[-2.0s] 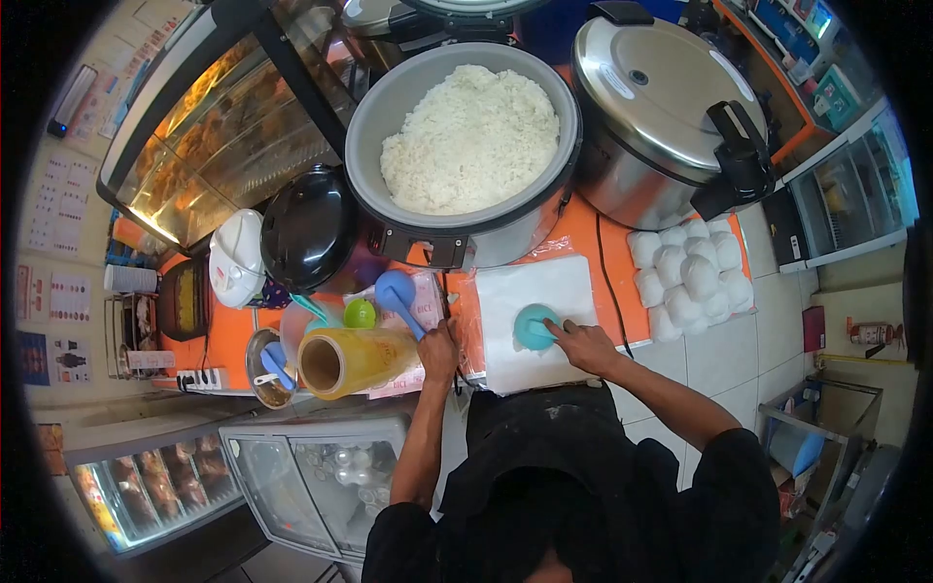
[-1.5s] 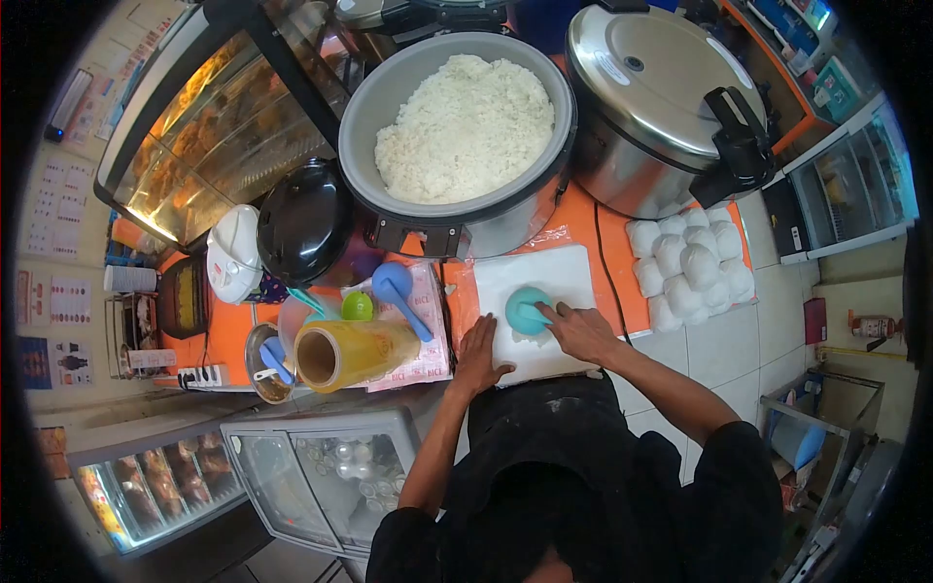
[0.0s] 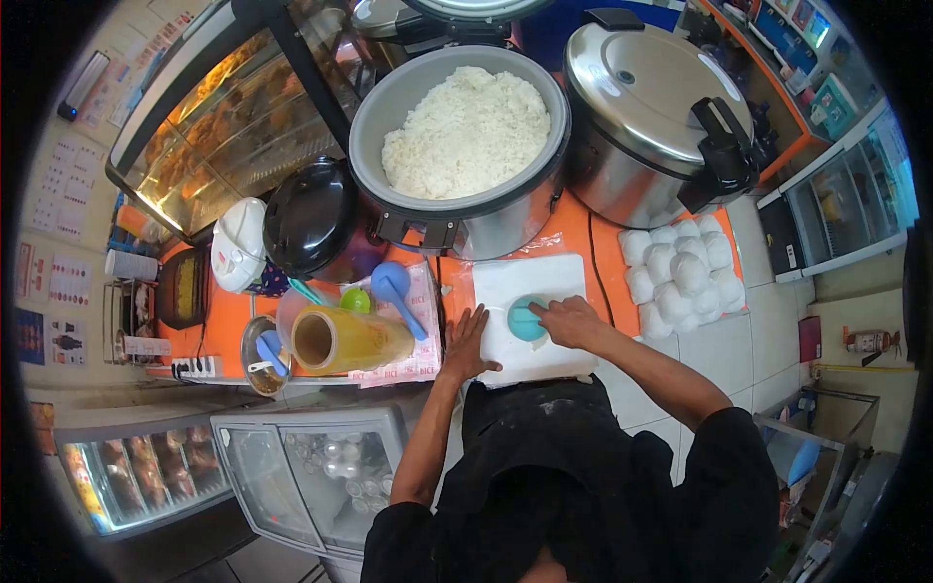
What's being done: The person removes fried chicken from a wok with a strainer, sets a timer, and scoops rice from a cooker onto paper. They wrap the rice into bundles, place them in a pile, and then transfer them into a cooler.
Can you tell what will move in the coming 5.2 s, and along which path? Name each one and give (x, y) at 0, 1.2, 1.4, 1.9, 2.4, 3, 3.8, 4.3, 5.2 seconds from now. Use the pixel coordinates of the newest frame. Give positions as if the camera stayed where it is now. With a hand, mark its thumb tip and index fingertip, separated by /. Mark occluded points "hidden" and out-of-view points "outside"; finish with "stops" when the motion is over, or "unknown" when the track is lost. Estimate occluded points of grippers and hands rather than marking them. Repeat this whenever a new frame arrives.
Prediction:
teal rice scoop: (528, 319) (537, 321) (534, 317) (562, 282) (598, 250) (595, 244) (532, 321) (545, 325) (598, 242)
left hand: (497, 372)/(485, 313) (498, 372)/(487, 314) (500, 372)/(487, 313) (506, 376)/(484, 322) (516, 391)/(516, 357) (517, 369)/(510, 350) (486, 304)/(520, 287) (491, 306)/(522, 290) (529, 368)/(534, 349)
right hand: (542, 325)/(533, 305) (569, 330)/(548, 317) (561, 326)/(547, 308) (586, 302)/(585, 275) (568, 352)/(562, 327) (595, 302)/(604, 278) (557, 340)/(540, 309) (571, 346)/(555, 316) (607, 261)/(615, 235)

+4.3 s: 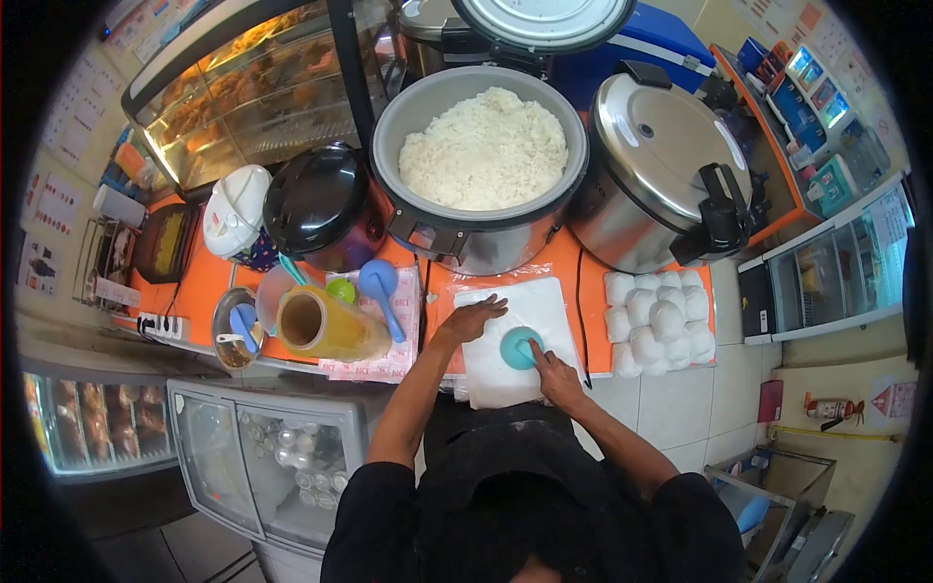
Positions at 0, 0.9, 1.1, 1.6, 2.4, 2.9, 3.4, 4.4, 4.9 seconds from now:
teal rice scoop: (522, 348) (586, 278) stops
left hand: (474, 321)/(507, 311) (503, 386)/(510, 369) (510, 407)/(516, 394) (492, 391)/(490, 389) (496, 385)/(485, 376) (515, 373)/(509, 361) (501, 348)/(495, 345) (490, 320)/(495, 294) (495, 301)/(498, 282)
right hand: (545, 372)/(535, 340) (593, 297)/(604, 274) (587, 308)/(599, 284) (550, 391)/(547, 383) (529, 388)/(529, 383) (533, 369)/(534, 363) (545, 345)/(546, 347) (552, 313)/(553, 305) (563, 293)/(557, 274)

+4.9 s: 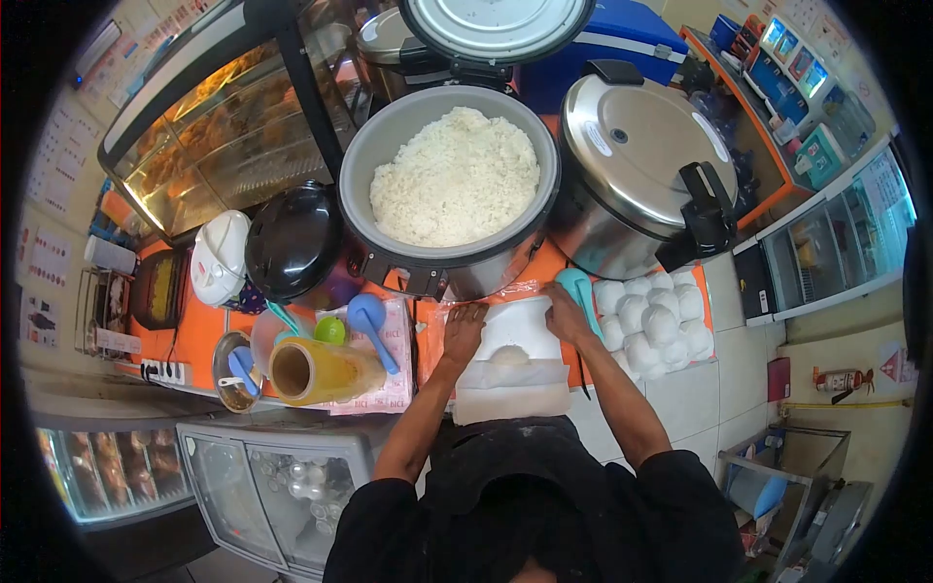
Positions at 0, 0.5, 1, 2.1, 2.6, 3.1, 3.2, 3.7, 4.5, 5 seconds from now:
white wrapping paper sheet: (510, 343) (509, 344) (510, 345) (506, 348) (512, 353) (514, 365) (514, 365) (509, 364) (506, 362) (509, 355)
left hand: (483, 324)/(484, 305) (480, 323)/(481, 319) (477, 307)/(479, 304) (436, 329)/(425, 308) (486, 352)/(493, 350) (489, 375)/(495, 371) (488, 380)/(493, 375) (487, 385)/(489, 380) (486, 379)/(478, 370) (489, 369)/(487, 357)
right hand: (551, 309)/(543, 291) (544, 312)/(545, 307) (551, 316)/(552, 314) (551, 317)/(552, 315) (554, 354)/(547, 344) (549, 372)/(540, 372) (549, 372)/(541, 373) (545, 373)/(535, 369) (534, 369)/(532, 360) (534, 362)/(532, 353)

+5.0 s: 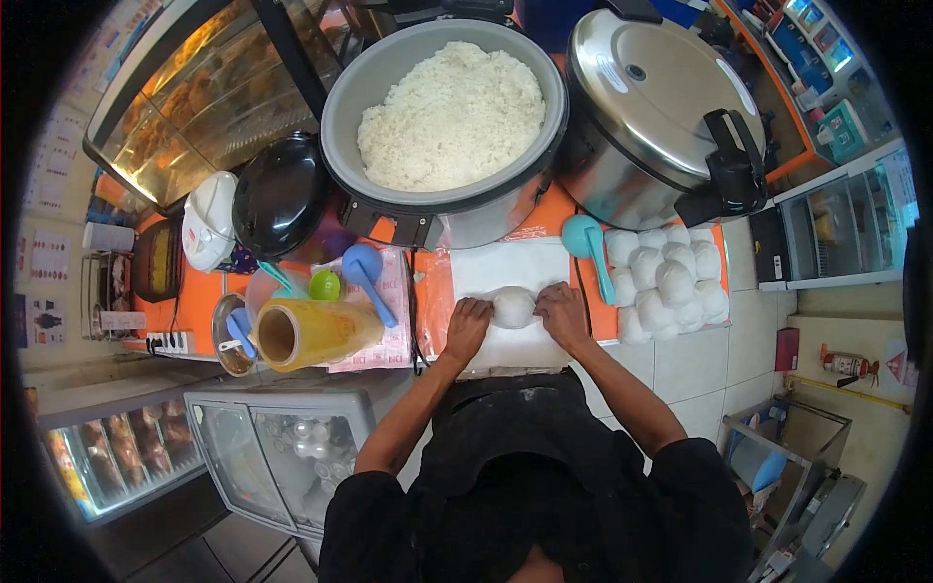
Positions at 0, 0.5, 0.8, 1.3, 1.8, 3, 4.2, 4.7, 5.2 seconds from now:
teal rice scoop: (586, 242) (586, 242) (586, 242) (586, 242) (586, 242) (586, 242) (505, 120) (434, 159) (450, 100)
white wrapping paper sheet: (513, 308) (514, 304) (508, 303) (560, 324) (723, 304) (681, 285) hidden hidden hidden
molded rice portion: (513, 308) (518, 306) (513, 307) (566, 329) (730, 305) (681, 285) hidden hidden hidden
left hand: (491, 323)/(489, 310) (509, 329)/(497, 310) (485, 315)/(492, 301) (539, 334)/(550, 318) (698, 326)/(712, 289) (636, 317)/(629, 271) (432, 224)/(333, 216) stops
right hand: (540, 315)/(538, 306) (536, 323)/(535, 299) (522, 314)/(521, 298) (590, 301)/(566, 303) (733, 279)/(716, 284) (719, 264)/(721, 257) (508, 108)/(517, 104) (415, 144)/(425, 153) (458, 92)/(439, 72)

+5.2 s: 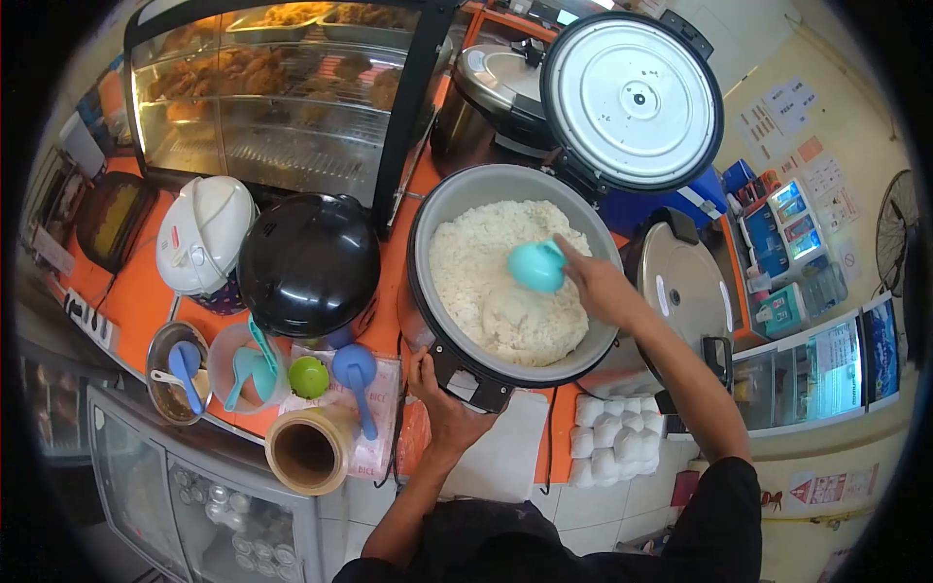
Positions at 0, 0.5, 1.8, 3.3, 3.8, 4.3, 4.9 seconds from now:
teal rice scoop: (536, 267) (522, 340) (520, 345) (561, 435) (489, 449) (486, 449) (546, 421)
molded rice portion: hidden hidden (525, 360) (559, 431) hidden hidden (485, 451)
left hand: (504, 390)/(427, 357) (507, 389)/(427, 356) (508, 385)/(427, 353) (468, 484)/(450, 439) (452, 472)/(492, 420) (453, 466)/(501, 421) (449, 469)/(487, 417)
right hand: (568, 279)/(555, 247) (533, 323)/(518, 317) (536, 326)/(520, 321) (578, 443)/(569, 449) (503, 470)/(512, 445) (489, 470)/(503, 444) (551, 436)/(565, 418)

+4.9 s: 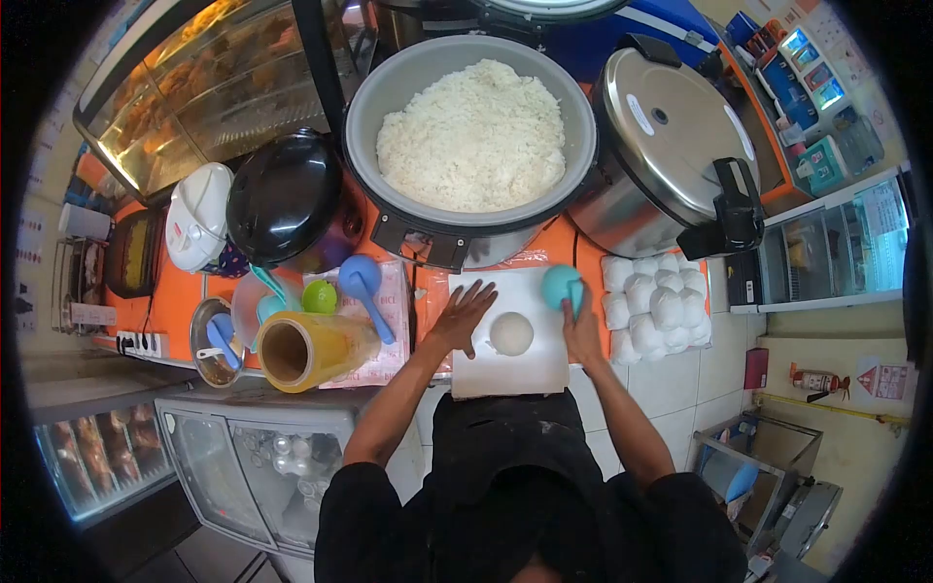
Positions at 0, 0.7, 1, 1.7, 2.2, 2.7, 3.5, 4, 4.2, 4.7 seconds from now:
teal rice scoop: (563, 289) (581, 265) stops
left hand: (469, 359)/(496, 295) (486, 325)/(487, 295) (489, 391)/(490, 359) (432, 307)/(433, 299) (428, 342)/(420, 331) (493, 399)/(502, 374) (493, 385)/(501, 377) (500, 377)/(495, 369) stops
right hand: (564, 302)/(579, 280) (544, 334)/(548, 311) (553, 396)/(545, 378) (522, 342)/(520, 336) (419, 297)/(412, 288) (503, 325)/(502, 327) (552, 393)/(549, 383) (541, 379)/(545, 371) (543, 379)/(547, 368) (536, 387)/(537, 377)

